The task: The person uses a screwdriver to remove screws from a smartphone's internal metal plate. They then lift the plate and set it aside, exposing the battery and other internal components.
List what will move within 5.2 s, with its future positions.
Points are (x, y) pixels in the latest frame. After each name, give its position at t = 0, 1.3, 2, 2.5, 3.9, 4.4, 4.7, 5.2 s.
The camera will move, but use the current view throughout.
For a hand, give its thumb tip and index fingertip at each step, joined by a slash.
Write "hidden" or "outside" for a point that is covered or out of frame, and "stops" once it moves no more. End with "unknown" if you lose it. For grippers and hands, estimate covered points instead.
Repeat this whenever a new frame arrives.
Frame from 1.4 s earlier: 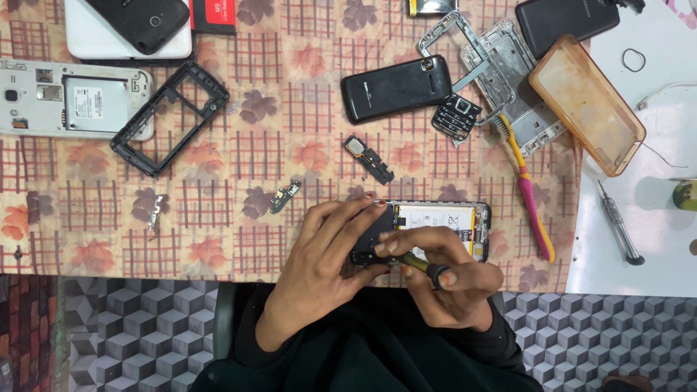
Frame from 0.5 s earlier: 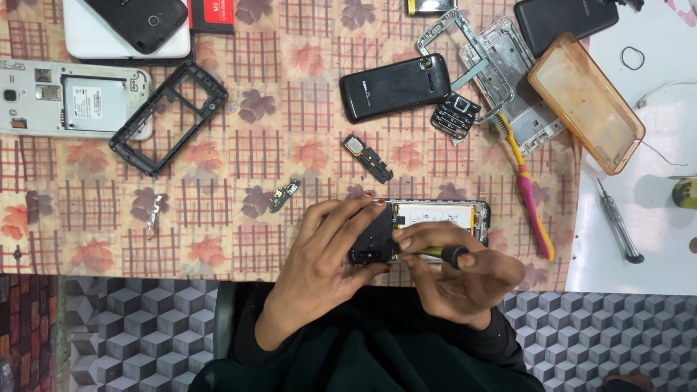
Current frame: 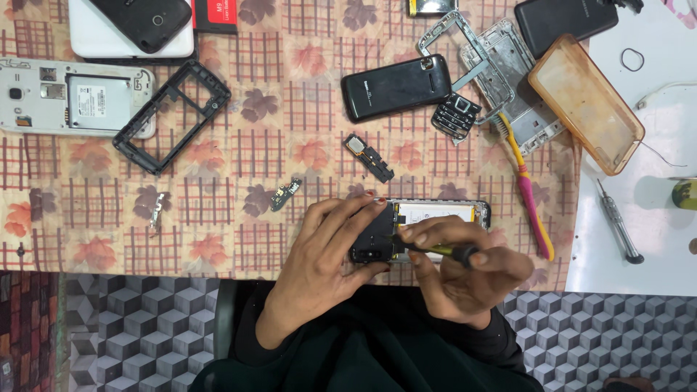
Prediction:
green and black screwdriver: (436, 248) (387, 280) (387, 277) (390, 278) (442, 267) (438, 261) (432, 281) (439, 279)
left hand: (383, 272)/(379, 204) (376, 270)/(378, 203) (377, 269)/(376, 203) (376, 272)/(378, 205) (384, 272)/(372, 197) (385, 269)/(371, 196) (386, 268)/(373, 196) (354, 233)/(362, 192)
right hand: (419, 253)/(478, 251) (373, 282)/(407, 277) (371, 292)/(413, 281) (371, 298)/(412, 286) (435, 271)/(493, 268) (422, 267)/(472, 256) (412, 308)/(461, 295) (430, 290)/(477, 288)

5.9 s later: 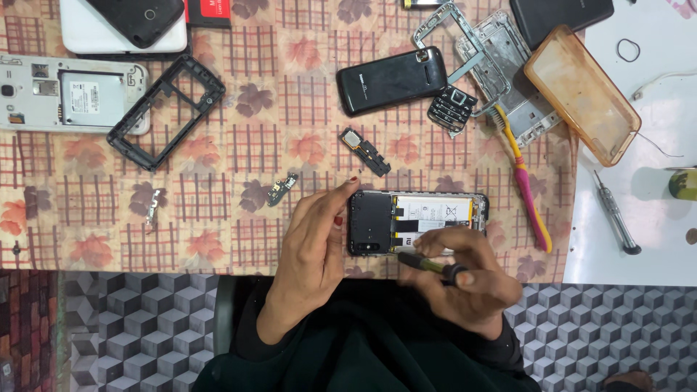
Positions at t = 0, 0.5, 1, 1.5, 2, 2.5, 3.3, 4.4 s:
green and black screwdriver: (428, 265) (433, 259) (466, 240) (481, 223) (486, 247) (501, 240) (530, 228) (534, 232)
left hand: (333, 228)/(349, 182) (347, 222)/(354, 183) (375, 263)/(378, 193) (376, 253)/(385, 200) (406, 250)/(407, 237) (425, 239)/(426, 222) (436, 245)/(438, 231) (385, 198)/(397, 176)
right hand: (411, 281)/(464, 273) (418, 267)/(469, 252) (453, 243)/(521, 215) (465, 227)/(547, 211) (469, 249)/(554, 245) (479, 238)/(568, 242) (520, 230)/(603, 231) (521, 239)/(605, 242)

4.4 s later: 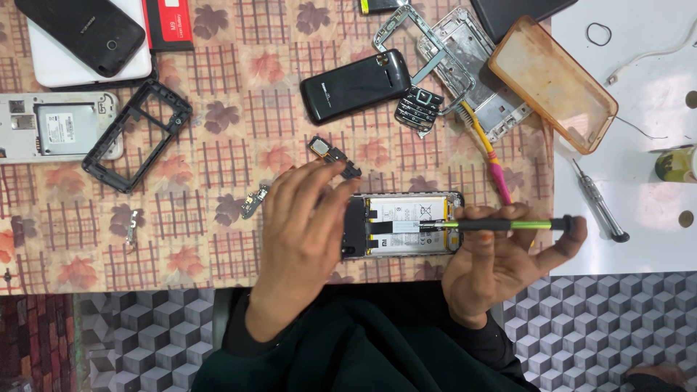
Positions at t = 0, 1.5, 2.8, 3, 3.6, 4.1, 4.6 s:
green and black screwdriver: (501, 224) (355, 215) (339, 202) (318, 211) (349, 194) (401, 204) (401, 214)
left hand: (344, 203)/(351, 180) (317, 223)/(301, 178) (295, 213)/(310, 189) (291, 224)/(308, 194) (304, 218)/(315, 197) (306, 207)/(309, 194) (307, 204)/(309, 184)
right hand: (486, 233)/(574, 230) (345, 215)/(386, 222) (336, 204)/(364, 201) (320, 223)/(334, 216) (350, 202)/(376, 192) (402, 203)/(453, 217) (399, 216)/(446, 232)

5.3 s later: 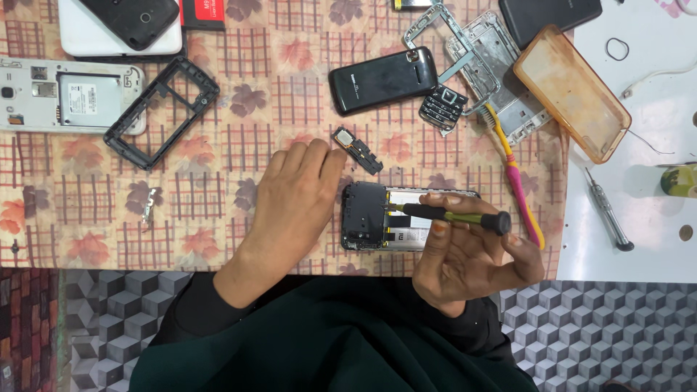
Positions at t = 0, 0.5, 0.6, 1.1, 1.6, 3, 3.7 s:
green and black screwdriver: (449, 216) (465, 210) (449, 212) (431, 217) (423, 229) (441, 171) (457, 144)
black phone cover plate: (363, 216) (363, 216) (363, 216) (369, 216) (390, 212) (405, 164) (403, 152)
left hand: (323, 182)/(337, 153) (369, 243)/(362, 179) (363, 251)/(363, 181) (372, 252)/(369, 178) (392, 256)/(387, 176) (358, 221)/(356, 184) (360, 221)/(359, 185)
right hand: (443, 217)/(505, 235) (450, 213)/(466, 196) (436, 207)/(439, 181) (407, 218)/(401, 194) (412, 218)/(409, 208) (427, 186)/(422, 176) (447, 165)/(416, 143)

